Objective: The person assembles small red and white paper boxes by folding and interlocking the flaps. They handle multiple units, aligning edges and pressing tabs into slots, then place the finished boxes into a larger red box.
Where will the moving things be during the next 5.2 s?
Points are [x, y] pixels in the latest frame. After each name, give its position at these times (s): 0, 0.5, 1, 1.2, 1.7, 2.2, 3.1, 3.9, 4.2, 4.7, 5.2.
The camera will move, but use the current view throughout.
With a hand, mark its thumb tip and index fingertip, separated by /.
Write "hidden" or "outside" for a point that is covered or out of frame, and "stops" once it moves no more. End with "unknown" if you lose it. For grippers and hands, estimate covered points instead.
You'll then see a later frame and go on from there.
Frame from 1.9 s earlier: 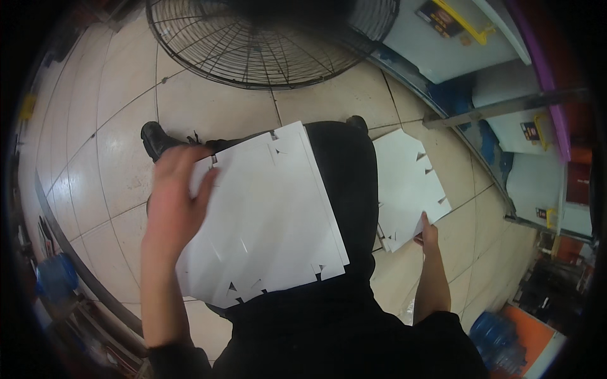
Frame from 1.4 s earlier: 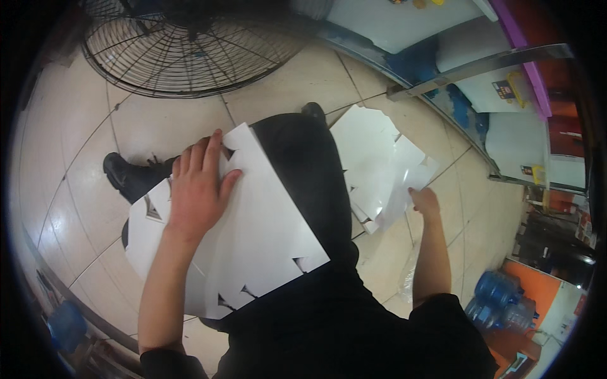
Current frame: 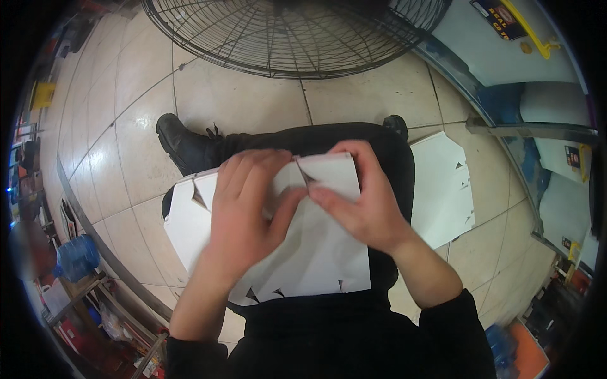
thick stack of red and white box blanks: [275, 227] [259, 244] [250, 273] [247, 279] [248, 283] [245, 281] [240, 284] [244, 286] [244, 287] [244, 291] [241, 293]
left hand: [293, 191]/[287, 157] [292, 230]/[281, 220] [278, 297]/[272, 306] [274, 306]/[268, 318] [272, 313]/[272, 322] [258, 307]/[264, 319] [303, 358]/[261, 298] [294, 355]/[262, 305] [291, 355]/[261, 304] [282, 372]/[266, 326] outside/[262, 304]
right hand: [315, 192]/[329, 155] [314, 234]/[329, 208] [305, 310]/[330, 294] [309, 321]/[328, 311] [304, 331]/[327, 320] [302, 329]/[323, 316] [303, 329]/[322, 313] [303, 329]/[326, 310] [305, 327]/[327, 313] [309, 327]/[325, 320] [307, 328]/[325, 319]

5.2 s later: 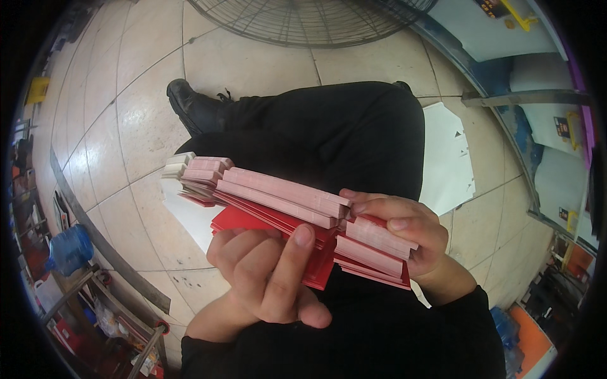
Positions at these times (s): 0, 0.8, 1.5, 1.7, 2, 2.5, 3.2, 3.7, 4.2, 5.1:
left hand: [329, 328]/[305, 224] [333, 321]/[306, 221] [326, 303]/[306, 223] [331, 305]/[306, 223] [325, 303]/[305, 233] [323, 303]/[304, 234] [324, 303]/[305, 227] [318, 311]/[297, 247] [327, 315]/[298, 219] [323, 309]/[295, 219]

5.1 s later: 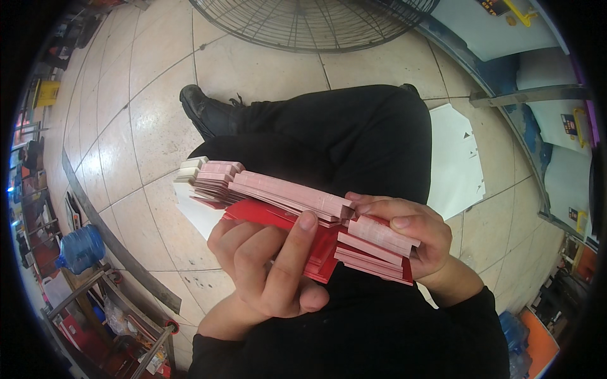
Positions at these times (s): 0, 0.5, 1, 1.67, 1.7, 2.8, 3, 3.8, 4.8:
thick stack of red and white box blanks: [285, 216] [284, 216] [285, 219] [287, 228] stops
left hand: [327, 302]/[303, 216] [321, 302]/[300, 219] [328, 304]/[308, 218] [328, 312]/[309, 230] [328, 313]/[309, 231] [323, 306]/[307, 230] [324, 307]/[310, 232] [324, 307]/[310, 230] [320, 314]/[309, 232]

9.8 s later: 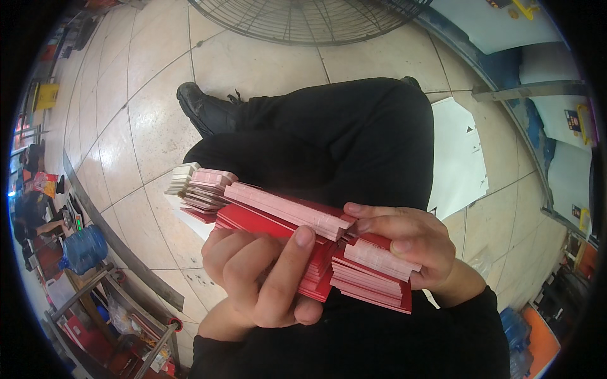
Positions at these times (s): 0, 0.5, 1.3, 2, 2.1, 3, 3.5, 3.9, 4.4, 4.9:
thick stack of red and white box blanks: [281, 231] [280, 233] [281, 233] [282, 232] [281, 232] [281, 231] [340, 224] [325, 205] [285, 182] [290, 216]
thinner stack of red and white box blanks: hidden hidden hidden hidden hidden [288, 199] [275, 141] stops
left hand: [315, 314]/[299, 232] [317, 316]/[301, 237] [318, 316]/[302, 238] [316, 313]/[301, 241] [316, 312]/[301, 241] [346, 292]/[303, 245] [299, 197]/[286, 173] [301, 145]/[292, 124] [179, 196]/[163, 166] [189, 201]/[159, 180]
right hand: [353, 283]/[383, 241] [354, 284]/[385, 244] [351, 285]/[385, 241] [352, 281]/[386, 237] [352, 280]/[386, 237] [351, 278]/[386, 234] [330, 204]/[369, 115] [340, 186]/[342, 155] [406, 156]/[396, 124] [414, 216]/[425, 172]

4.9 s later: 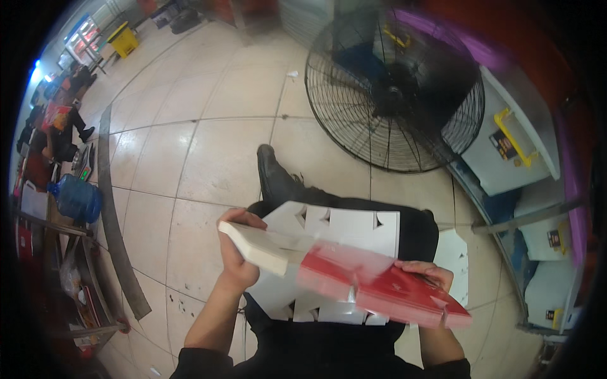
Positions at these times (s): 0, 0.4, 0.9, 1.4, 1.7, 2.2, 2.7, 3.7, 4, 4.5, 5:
thick stack of red and white box blanks: [341, 277] [441, 201] [465, 289] [434, 290] [433, 288] [433, 285] [431, 283] [451, 259] stops
thinner stack of red and white box blanks: [337, 232] [337, 232] [337, 232] [337, 232] [337, 232] [337, 232] [337, 232] [310, 263] [319, 264] [332, 268] [344, 281]
left hand: [260, 239]/[243, 210] [290, 152]/[275, 126] [480, 245]/[480, 230] [437, 251]/[436, 236] [435, 248]/[435, 234] [440, 244]/[438, 227] [438, 246]/[438, 231] [244, 205]/[233, 200] [254, 225]/[252, 223] [258, 234]/[251, 220] [292, 237]/[302, 215]
right hand: [416, 296]/[429, 269] [453, 247]/[461, 229] [469, 324]/[468, 321] [435, 319]/[432, 322] [435, 317]/[433, 324] [436, 316]/[433, 324] [430, 316]/[430, 320] [374, 218]/[390, 207] [383, 216]/[393, 209] [395, 240]/[397, 229] [408, 276]/[412, 258]

